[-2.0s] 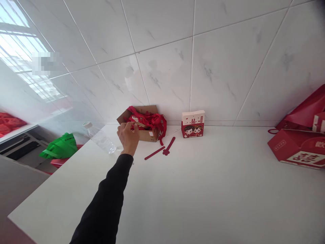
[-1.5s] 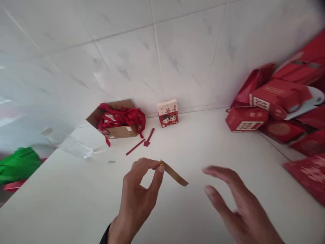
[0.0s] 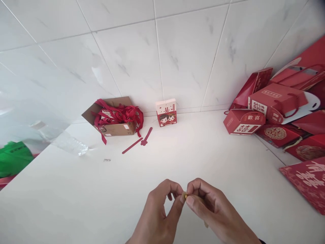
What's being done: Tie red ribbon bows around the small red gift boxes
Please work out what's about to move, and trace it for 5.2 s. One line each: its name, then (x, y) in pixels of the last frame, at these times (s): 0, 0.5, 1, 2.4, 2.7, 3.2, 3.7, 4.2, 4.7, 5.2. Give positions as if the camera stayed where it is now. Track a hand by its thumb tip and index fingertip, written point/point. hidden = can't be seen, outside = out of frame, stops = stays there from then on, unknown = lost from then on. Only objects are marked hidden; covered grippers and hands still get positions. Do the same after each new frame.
gold strap handle with metal fastener: (186, 197) (194, 179) hidden outside outside outside outside outside outside outside
red and cream gift box with cartoon couple: (167, 113) (167, 113) (170, 123) outside outside outside outside outside outside outside
left hand: (184, 191)/(183, 202) (160, 122)/(153, 112) (166, 120)/(164, 118) outside outside outside outside outside outside outside
right hand: (186, 191)/(189, 203) (194, 176)/(194, 185) unknown

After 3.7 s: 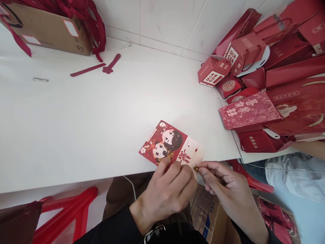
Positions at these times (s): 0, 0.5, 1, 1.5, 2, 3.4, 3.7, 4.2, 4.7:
gold strap handle with metal fastener: (203, 171) (205, 173) (205, 174) (208, 170) (191, 145) (173, 112) (173, 113) (179, 110) (176, 118)
red and cream gift box with cartoon couple: (172, 149) (171, 150) (171, 151) (171, 150) (172, 137) (172, 153) (172, 155) stops
left hand: (190, 177)/(193, 175) (191, 178)/(194, 174) (190, 180)/(193, 177) (189, 176)/(197, 166) (166, 141)/(172, 133) (167, 124)/(167, 123) (167, 124)/(168, 124) (167, 124)/(168, 125) (170, 124)/(172, 125)
right hand: (200, 169)/(196, 169) (198, 170)/(195, 169) (197, 170)/(194, 169) (193, 165)/(199, 164) (204, 156)/(195, 166) (176, 118)/(174, 119) (177, 121)/(176, 120) (182, 122)/(178, 122) (175, 129)/(181, 138)

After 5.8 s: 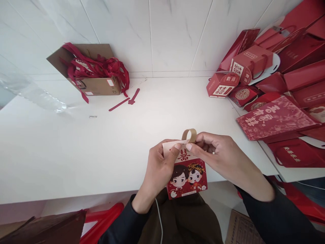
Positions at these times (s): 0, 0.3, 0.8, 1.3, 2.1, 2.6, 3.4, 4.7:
gold strap handle with metal fastener: (190, 134) (190, 133) (187, 136) (188, 137) (192, 138) (190, 139) (187, 140) (185, 138)
red and cream gift box with cartoon couple: (186, 171) (185, 171) (184, 171) (184, 172) (184, 175) (186, 178) (187, 178) (190, 181)
left hand: (182, 143)/(184, 145) (183, 142)/(185, 146) (184, 142)/(185, 146) (184, 143)/(187, 146) (189, 146)/(187, 149) (189, 148)/(186, 152) (189, 149)/(186, 151) (185, 149)/(183, 153)
right hand: (188, 145)/(189, 152) (189, 143)/(191, 150) (189, 142)/(190, 150) (191, 145)/(192, 150) (194, 147)/(196, 152) (193, 147)/(194, 153) (192, 148)/(193, 150) (190, 148)/(190, 148)

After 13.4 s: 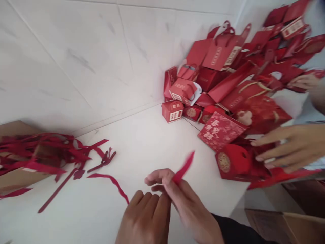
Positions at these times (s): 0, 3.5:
long red ribbon: (152, 190) (245, 163)
red gift box with rounded flaps and gold emblem: (239, 163) (214, 152)
right hand: (167, 179)/(153, 185) (238, 132)/(230, 128)

